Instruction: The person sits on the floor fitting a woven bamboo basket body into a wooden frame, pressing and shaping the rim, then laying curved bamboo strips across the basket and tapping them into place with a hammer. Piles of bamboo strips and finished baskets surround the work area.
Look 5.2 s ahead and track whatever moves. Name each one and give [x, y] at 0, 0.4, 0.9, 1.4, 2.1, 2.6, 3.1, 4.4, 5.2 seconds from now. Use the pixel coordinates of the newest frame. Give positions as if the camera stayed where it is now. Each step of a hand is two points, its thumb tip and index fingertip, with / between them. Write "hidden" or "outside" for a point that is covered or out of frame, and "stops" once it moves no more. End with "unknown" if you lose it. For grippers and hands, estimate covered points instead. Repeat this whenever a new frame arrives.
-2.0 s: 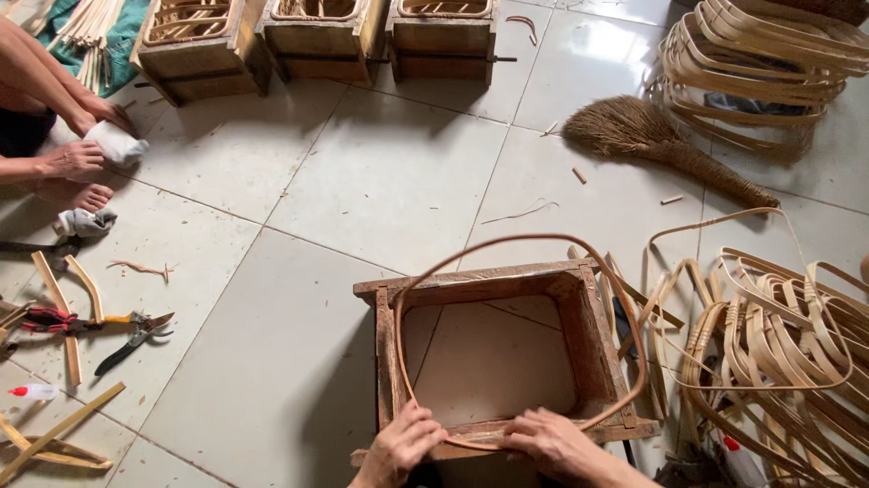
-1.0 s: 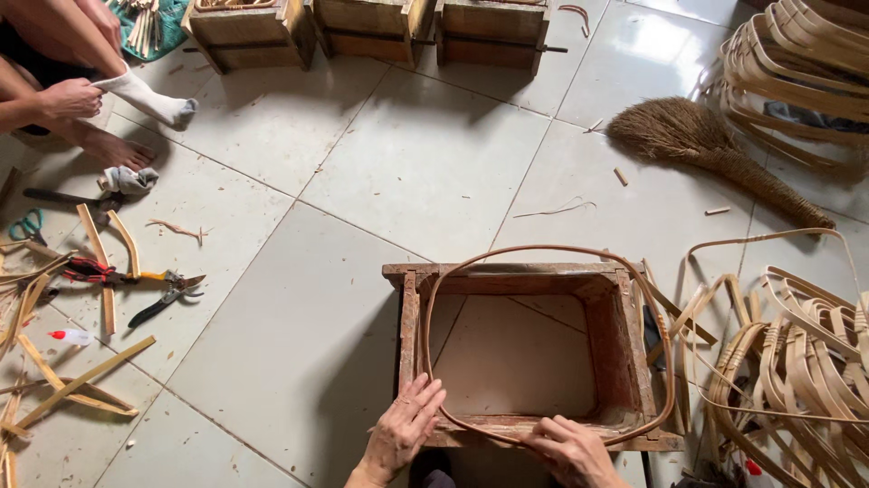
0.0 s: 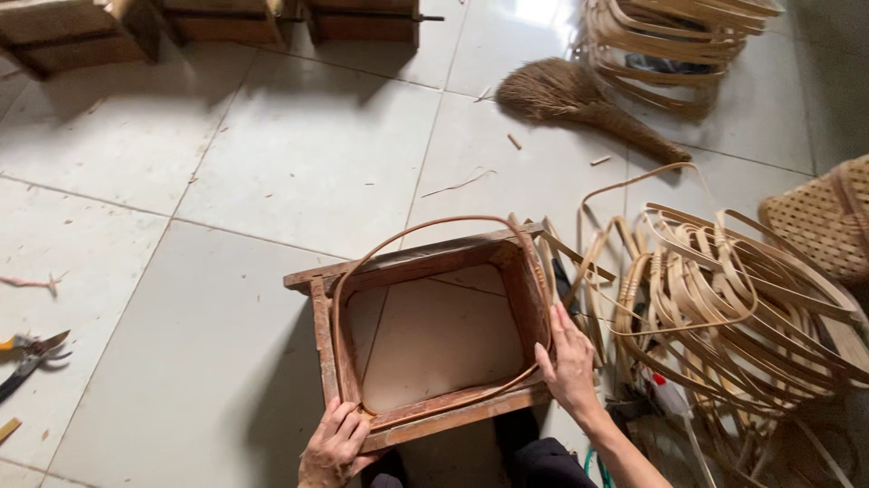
reddish-brown rattan rim hoop: [441, 319] [443, 319] [451, 314] [443, 340] [442, 346] [447, 353] [448, 356] [450, 359] [456, 356]
left hand: [377, 461]/[367, 418] [378, 444]/[372, 404] [395, 420]/[385, 384] [385, 428]/[379, 410] [379, 441]/[379, 438] [344, 337]/[328, 340] [409, 307]/[413, 287] [458, 292]/[445, 281] [479, 301]/[447, 273]
right hand: [539, 347]/[557, 306] [543, 351]/[551, 312] [561, 355]/[550, 336] [546, 401]/[557, 379] [441, 257]/[420, 246] [460, 300]/[435, 287] [446, 293]/[432, 279] [604, 387]/[584, 364] [448, 449]/[441, 437]

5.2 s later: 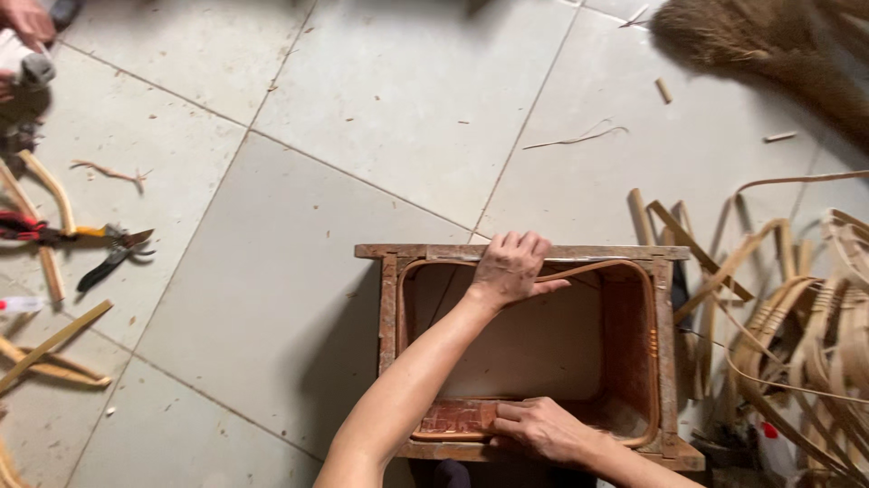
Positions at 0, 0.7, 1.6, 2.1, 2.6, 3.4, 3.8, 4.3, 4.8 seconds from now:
reddish-brown rattan rim hoop: [527, 352] [526, 352] [518, 361] [435, 294] [524, 346] stops
woven bamboo basket body: hidden hidden hidden outside outside [528, 271] [528, 313] [533, 365] [545, 368]
left hand: [566, 289]/[534, 248] [536, 342]/[533, 287] [496, 466]/[488, 430] [440, 389]/[433, 361] outside [568, 381]/[602, 381] [408, 339]/[422, 338] [478, 313]/[501, 261] [487, 296]/[493, 282]
right hand: [496, 444]/[490, 428] [521, 462]/[508, 410] [496, 326]/[493, 275] [479, 233]/[482, 199] unknown

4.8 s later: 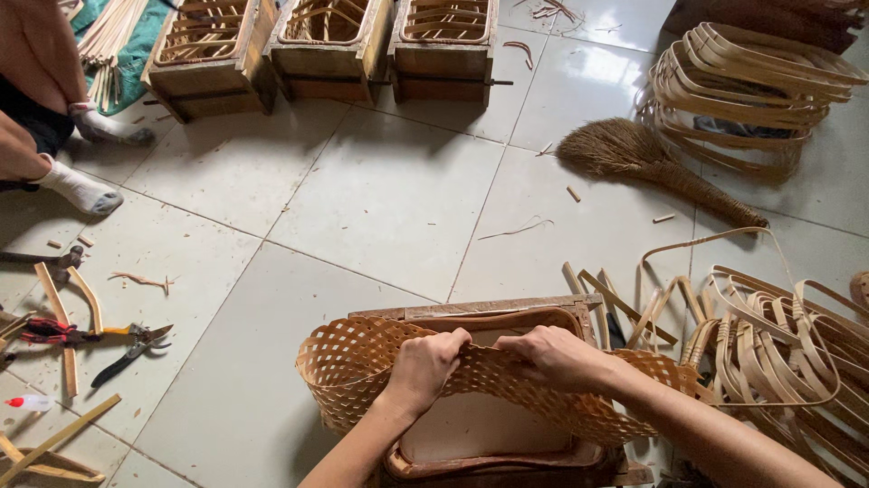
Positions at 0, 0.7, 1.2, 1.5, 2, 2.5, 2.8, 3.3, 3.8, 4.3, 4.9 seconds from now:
woven bamboo basket body: [496, 380] [441, 405] [510, 395] [506, 397] [495, 401] [495, 390] [493, 380] [491, 384] [483, 391] [485, 394] [494, 393]
left hand: [459, 351]/[462, 339] [232, 433]/[241, 404] [375, 433]/[372, 391] [407, 409]/[390, 389] [424, 401]/[390, 395] [452, 409]/[414, 371] [466, 395]/[465, 369] [465, 395]/[469, 384] [479, 399]/[480, 391] [513, 435]/[508, 400] [444, 381]/[441, 337]
right hand: [505, 365]/[499, 356] [472, 396]/[456, 387] [531, 394]/[516, 377] [525, 396]/[511, 391] [485, 399]/[483, 393] [488, 402]/[486, 396] [491, 394]/[487, 385] [613, 385]/[621, 351] [584, 405]/[575, 375] [579, 402]/[578, 369] [569, 354]/[572, 316]

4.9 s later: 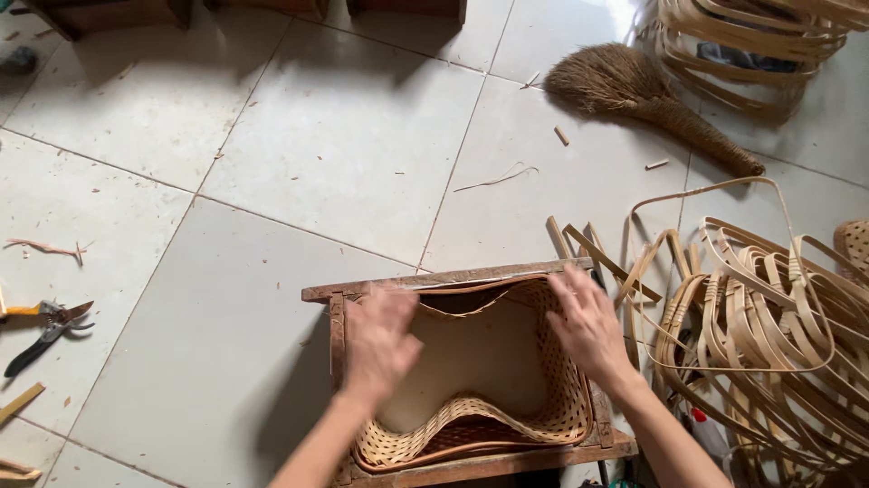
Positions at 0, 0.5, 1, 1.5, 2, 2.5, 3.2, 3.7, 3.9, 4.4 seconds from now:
woven bamboo basket body: [468, 371] [465, 375] [468, 372] [464, 378] [458, 380] [453, 383] [429, 366] [438, 376] [444, 377] [445, 380]
dark-bladed knife with wooden handle: [603, 301] [603, 301] [603, 301] [603, 301] [603, 301] [603, 301] [629, 358] outside outside outside
left hand: [413, 349]/[409, 302] outside/[484, 419] [498, 486]/[488, 438] [463, 320]/[459, 308] [456, 317]/[458, 323] [486, 461]/[484, 449] [468, 456]/[464, 447] [481, 459]/[477, 449] stops
right hand: [548, 315]/[553, 274] [489, 357]/[484, 345] [468, 435]/[452, 430] [530, 346]/[528, 337] [570, 467]/[572, 440] [599, 413]/[590, 391] [606, 387]/[618, 361] outside/[649, 479] [651, 477]/[645, 452] [598, 477]/[577, 438]

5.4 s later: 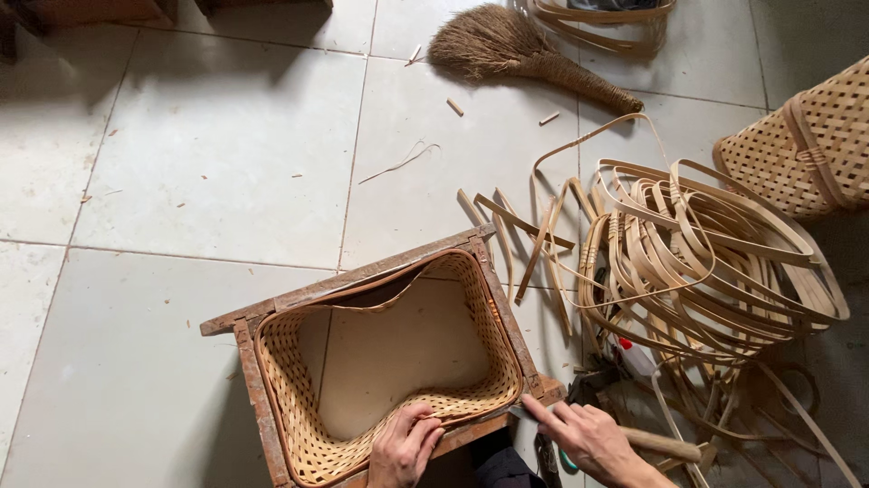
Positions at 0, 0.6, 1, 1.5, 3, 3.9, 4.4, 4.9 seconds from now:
dark-bladed knife with wooden handle: [611, 431] [582, 436] [592, 427] [556, 357] stops
thin pale bamboo hoop: [623, 211] [623, 211] [623, 211] [623, 211] [623, 211] [623, 211] [626, 221] [538, 186]
left hand: [439, 431]/[434, 423] [441, 432]/[435, 423] [438, 432]/[433, 424] [436, 420]/[430, 409] [390, 285]/[378, 259] [347, 413]/[242, 385] unknown
right hand: [543, 426]/[530, 394] [541, 391]/[541, 408] [547, 388]/[543, 408] [547, 392]/[533, 363] [363, 300]/[371, 306] [588, 278]/[579, 271] [631, 283]/[627, 282] [633, 291]/[614, 285]

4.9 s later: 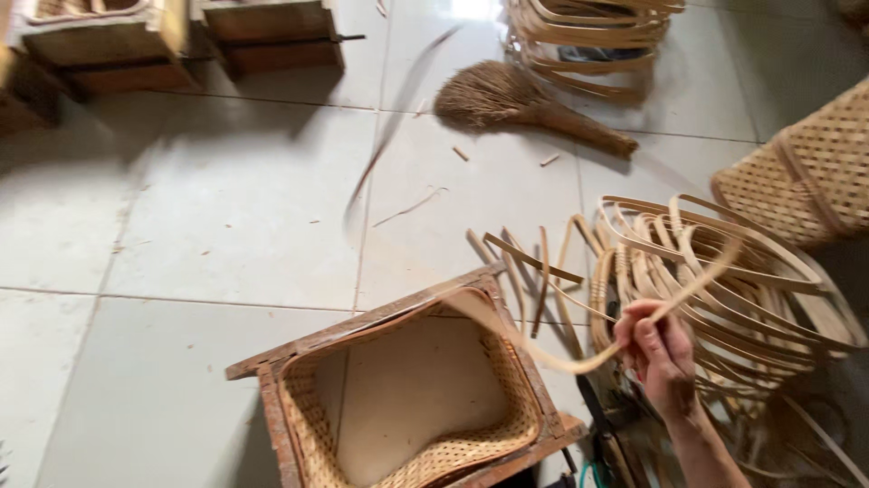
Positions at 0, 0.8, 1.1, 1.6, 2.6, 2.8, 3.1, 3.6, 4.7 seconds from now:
thin pale bamboo hoop: [543, 224] [442, 382] [429, 386] [421, 380] [419, 387] stops
left hand: outside [462, 443]/[467, 435] [464, 447]/[473, 434] [443, 429]/[446, 423] [381, 364]/[384, 364] [374, 348]/[382, 353] [382, 371]/[388, 370] [371, 468]/[360, 456] [365, 459]/[362, 458]
right hand: [644, 322]/[626, 317] [436, 306]/[438, 299] [450, 283]/[457, 278] [489, 300]/[476, 288] [489, 371]/[473, 343] [491, 374]/[477, 355] [442, 436]/[436, 438] [449, 433]/[443, 437] [430, 432]/[428, 426]

